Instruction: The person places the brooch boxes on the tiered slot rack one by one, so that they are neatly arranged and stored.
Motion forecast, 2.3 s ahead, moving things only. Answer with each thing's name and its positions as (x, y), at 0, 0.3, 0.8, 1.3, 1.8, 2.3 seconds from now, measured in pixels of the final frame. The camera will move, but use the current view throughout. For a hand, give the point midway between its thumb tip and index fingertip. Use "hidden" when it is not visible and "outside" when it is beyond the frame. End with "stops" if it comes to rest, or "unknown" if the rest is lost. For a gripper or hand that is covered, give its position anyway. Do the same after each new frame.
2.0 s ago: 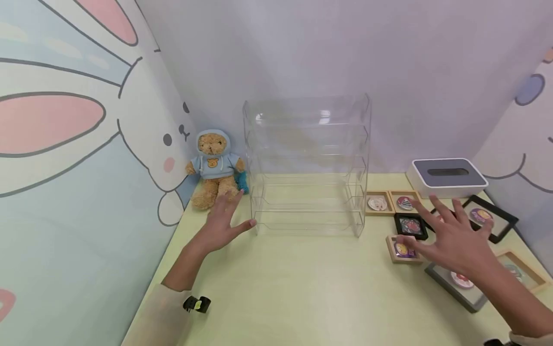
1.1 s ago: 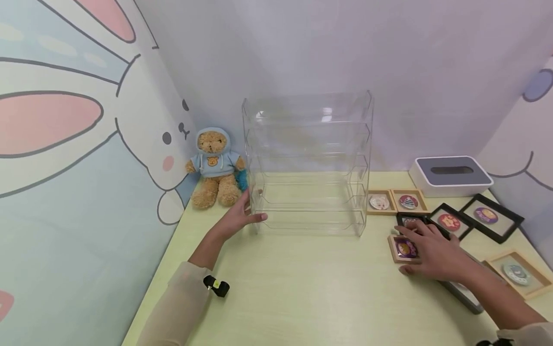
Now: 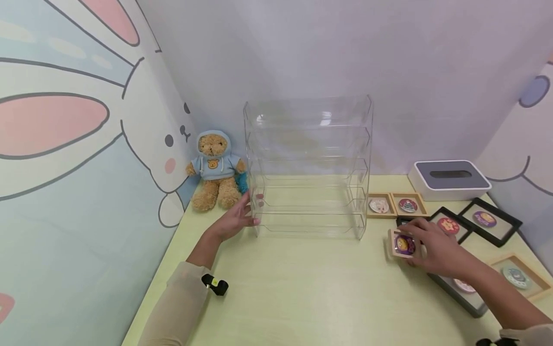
small wooden box with purple and yellow brooch: (404, 245) (403, 232) (411, 194) (405, 152) (368, 122) (323, 106)
right hand: (405, 250) (404, 236) (414, 197) (406, 151) (370, 121) (324, 103)

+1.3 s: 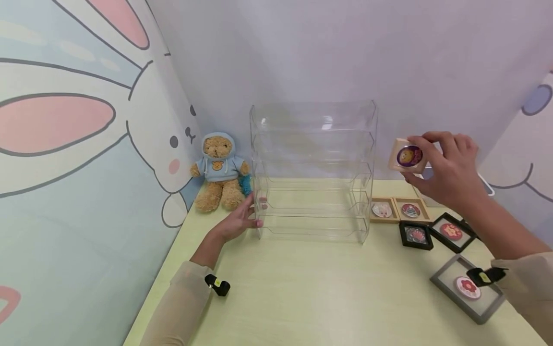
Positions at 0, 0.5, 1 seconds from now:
small wooden box with purple and yellow brooch: (409, 157) (373, 126) (328, 110)
right hand: (409, 156) (374, 125) (329, 107)

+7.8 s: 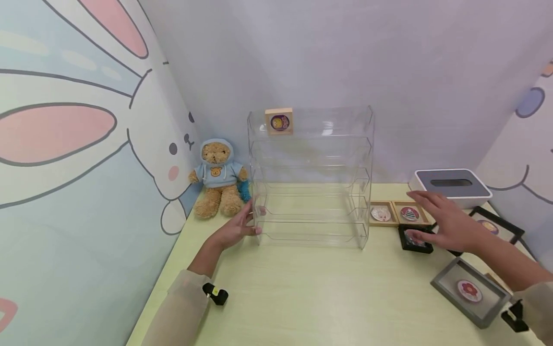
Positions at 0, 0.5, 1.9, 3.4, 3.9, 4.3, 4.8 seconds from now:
small black box with red patterned brooch: (416, 238) (416, 239) (421, 224) (398, 134) (365, 119) (340, 111) (327, 110)
right hand: (414, 216) (417, 243) (423, 226) (403, 134) (368, 118) (342, 109) (328, 107)

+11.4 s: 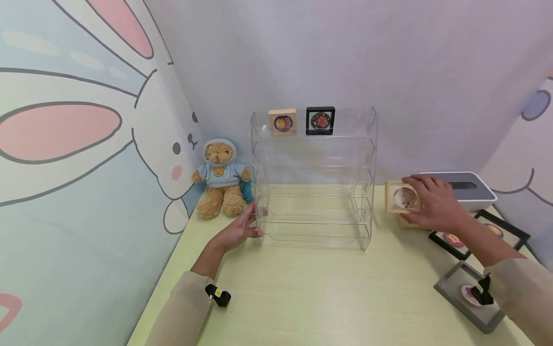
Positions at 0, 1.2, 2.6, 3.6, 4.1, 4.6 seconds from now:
wooden box with white brooch: (404, 197) (392, 170) (306, 140) (289, 145) (286, 150) (285, 149)
right hand: (408, 200) (399, 173) (311, 139) (294, 141) (295, 151) (292, 154)

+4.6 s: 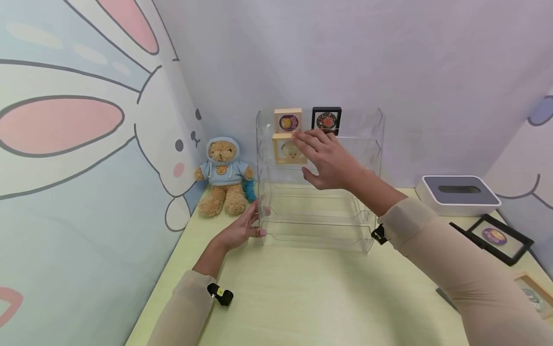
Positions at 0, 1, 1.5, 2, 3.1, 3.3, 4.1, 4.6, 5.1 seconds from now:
right hand: (297, 154) (297, 154) (296, 156) (296, 157) (368, 167) (389, 172) (424, 207) (425, 225) (417, 223)

